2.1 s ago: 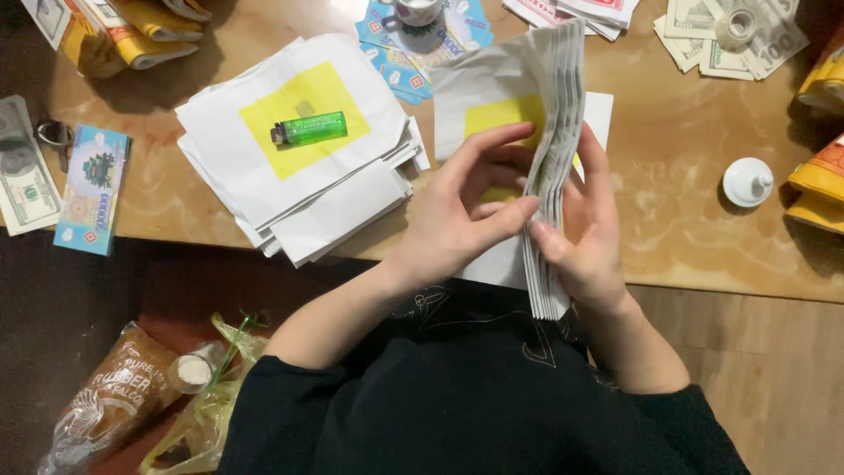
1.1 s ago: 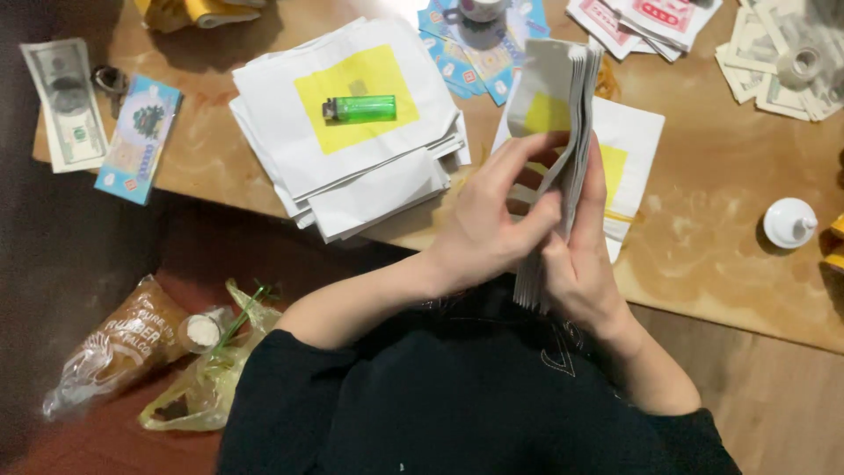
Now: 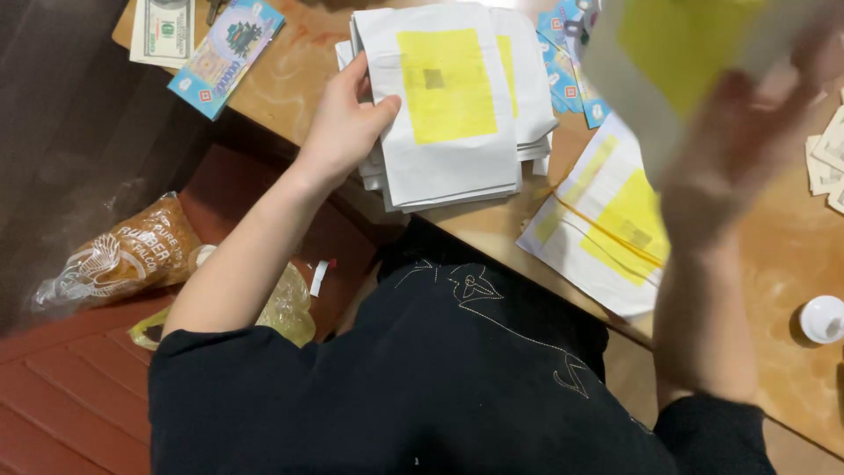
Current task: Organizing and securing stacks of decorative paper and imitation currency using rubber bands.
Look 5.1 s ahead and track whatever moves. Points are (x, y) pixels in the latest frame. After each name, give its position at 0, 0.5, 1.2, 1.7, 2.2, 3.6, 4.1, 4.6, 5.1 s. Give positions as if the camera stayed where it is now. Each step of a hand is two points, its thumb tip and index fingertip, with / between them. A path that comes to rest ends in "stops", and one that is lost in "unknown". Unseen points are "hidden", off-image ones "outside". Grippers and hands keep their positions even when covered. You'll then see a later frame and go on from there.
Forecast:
green lighter: hidden hidden hidden hidden hidden (564, 20) (452, 82) stops
stack of white papers with yellow squares: (446, 99) (421, 65) (433, 61) (436, 64) (441, 58) (426, 69) (445, 94) stops
stack of white papers with yellow squares: (625, 231) (625, 231) (625, 231) (625, 231) (625, 231) (625, 231) (625, 231) (692, 238) (707, 239)
paper wrapper with yellow ribbon: (575, 201) (575, 201) (575, 201) (575, 201) (575, 201) (575, 201) (575, 201) (575, 201) (650, 192)
left hand: (394, 98)/(396, 55) (418, 137)/(422, 65) (457, 192)/(470, 105) (455, 154)/(462, 118) (417, 97)/(415, 101) (475, 112)/(485, 71) (564, 252)/(586, 236) (603, 320)/(655, 282) (639, 294)/(682, 248)
right hand: (728, 85)/(801, 31) (452, 132)/(435, 103) (527, 110)/(545, 36) (545, 107)/(568, 40) (508, 115)/(510, 76) (590, 22)/outside (690, 87)/(680, 89) (705, 284)/(722, 275) (734, 269)/(746, 244)

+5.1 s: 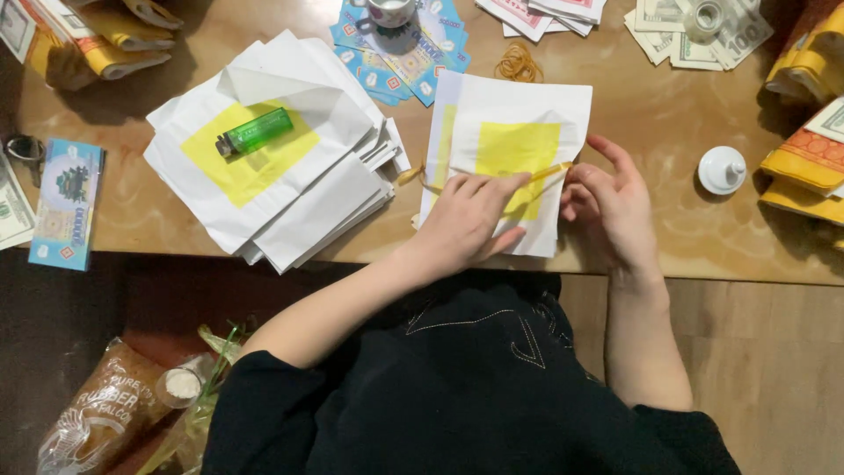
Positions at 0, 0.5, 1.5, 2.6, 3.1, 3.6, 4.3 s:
stack of white papers with yellow squares: (516, 165) (525, 173) outside (685, 165) (615, 124) (627, 222) (547, 232)
paper wrapper with yellow ribbon: (444, 152) (447, 145) outside (636, 191) (566, 153) (711, 190) (671, 370)
left hand: (520, 232)/(525, 176) (498, 208)/(516, 184) (604, 299)/(616, 280) (620, 294)/(625, 192) (521, 168)/(509, 125) (504, 239)/(506, 214) (489, 166)/(478, 136)
right hand: (585, 168)/(588, 139) (567, 176)/(569, 154) outside (650, 225)/(647, 194) (597, 171)/(583, 127) (722, 143)/(708, 133) (656, 341)/(650, 341)

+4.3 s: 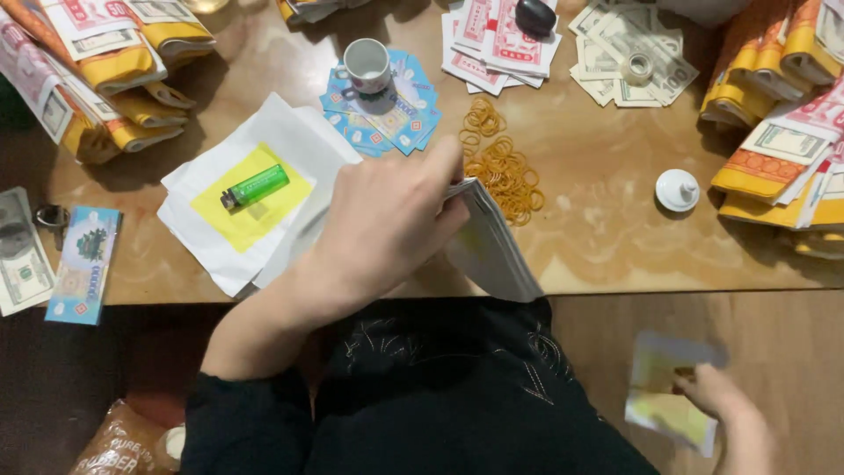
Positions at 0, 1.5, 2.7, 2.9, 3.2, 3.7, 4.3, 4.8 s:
stack of white papers with yellow squares: (491, 237) (512, 232) (497, 205) stops
left hand: (456, 196)/(443, 171) (466, 209)/(480, 206) (500, 212)/(494, 169) (508, 219)/(493, 160) (508, 222)/(495, 165) (504, 219)/(495, 176) (509, 224)/(495, 174) (510, 224)/(496, 171)
right hand: (665, 368)/(660, 368) (532, 215)/(529, 191) (507, 246)/(518, 166) (498, 246)/(519, 163) (503, 248)/(521, 164) (505, 243)/(522, 166) (508, 243)/(521, 165) (512, 238)/(517, 168)

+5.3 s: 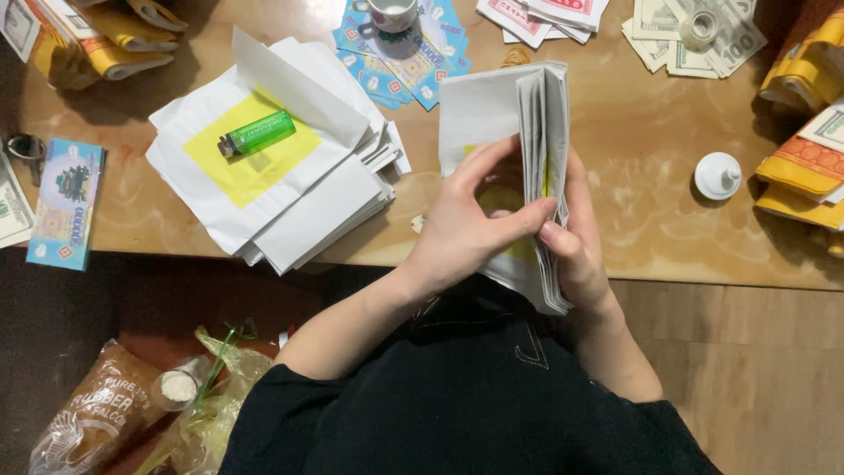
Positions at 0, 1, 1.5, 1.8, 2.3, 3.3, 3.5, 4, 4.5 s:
green lighter: (257, 135) (257, 135) hidden hidden hidden hidden (62, 177) (262, 127) (254, 115)
stack of white papers with yellow squares: (534, 182) (508, 152) (271, 147) (258, 152) (238, 139) (241, 134) (260, 137) stops
left hand: (548, 209)/(533, 138) (504, 190)/(500, 145) (194, 155)/(180, 111) (186, 168)/(152, 130) (164, 178)/(162, 158) (161, 175)/(143, 158) (27, 201)/(16, 192) (217, 166)/(195, 149) (218, 154)/(191, 137)
right hand: (548, 226)/(548, 138) (506, 215)/(524, 122) (582, 152)/(551, 115) (568, 114)/(550, 100) (287, 176)/(200, 159) (298, 180)/(215, 154) (288, 187)/(219, 158) (292, 151)/(271, 127) (313, 96)/(302, 55)

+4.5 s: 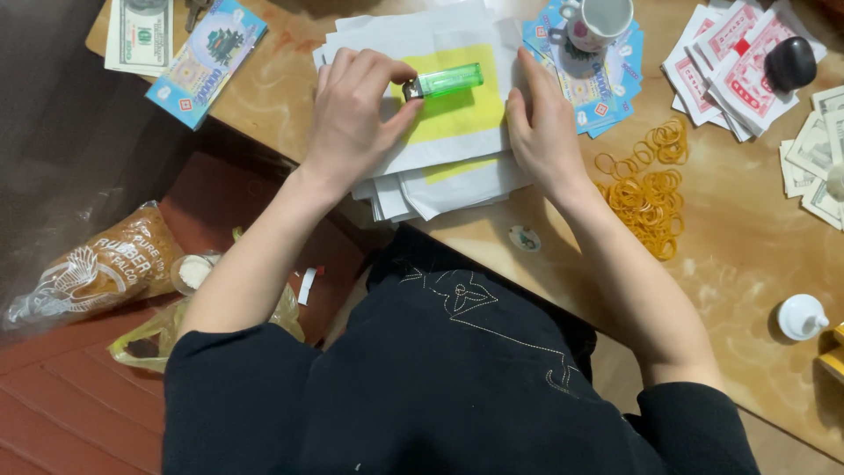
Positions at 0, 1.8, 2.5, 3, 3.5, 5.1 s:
green lighter: (443, 82) (436, 103) stops
orange patterned paper bundle with green band: hidden hidden hidden (755, 260) (709, 280) (791, 277)
small white ceramic lid: (800, 317) (800, 317) (800, 317) (800, 317) (800, 317) (839, 337)
left hand: (417, 107)/(409, 82) (624, 270)/(615, 264) (621, 239)/(621, 239) (612, 187)/(616, 161) (607, 271)/(642, 205) (644, 264)/(660, 245)

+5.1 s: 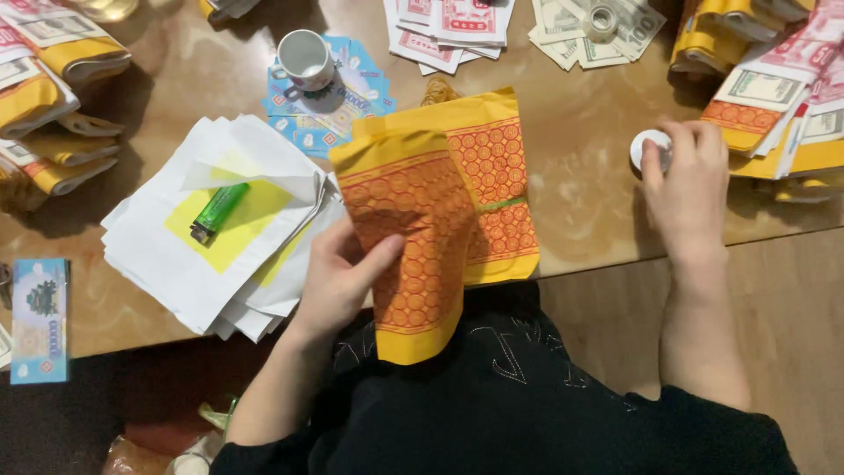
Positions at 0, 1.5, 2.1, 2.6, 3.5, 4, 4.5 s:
sheaf of orange patterned papers: (406, 237) (390, 240) (425, 209) (434, 198) stops
small white ceramic lid: (649, 150) hidden (365, 3) hidden hidden hidden hidden
left hand: (399, 246)/(409, 218) (376, 237)/(389, 211) (449, 245)/(415, 161) (449, 253)/(410, 163) (432, 249)/(412, 174) (443, 262)/(411, 176) (444, 268)/(416, 179)

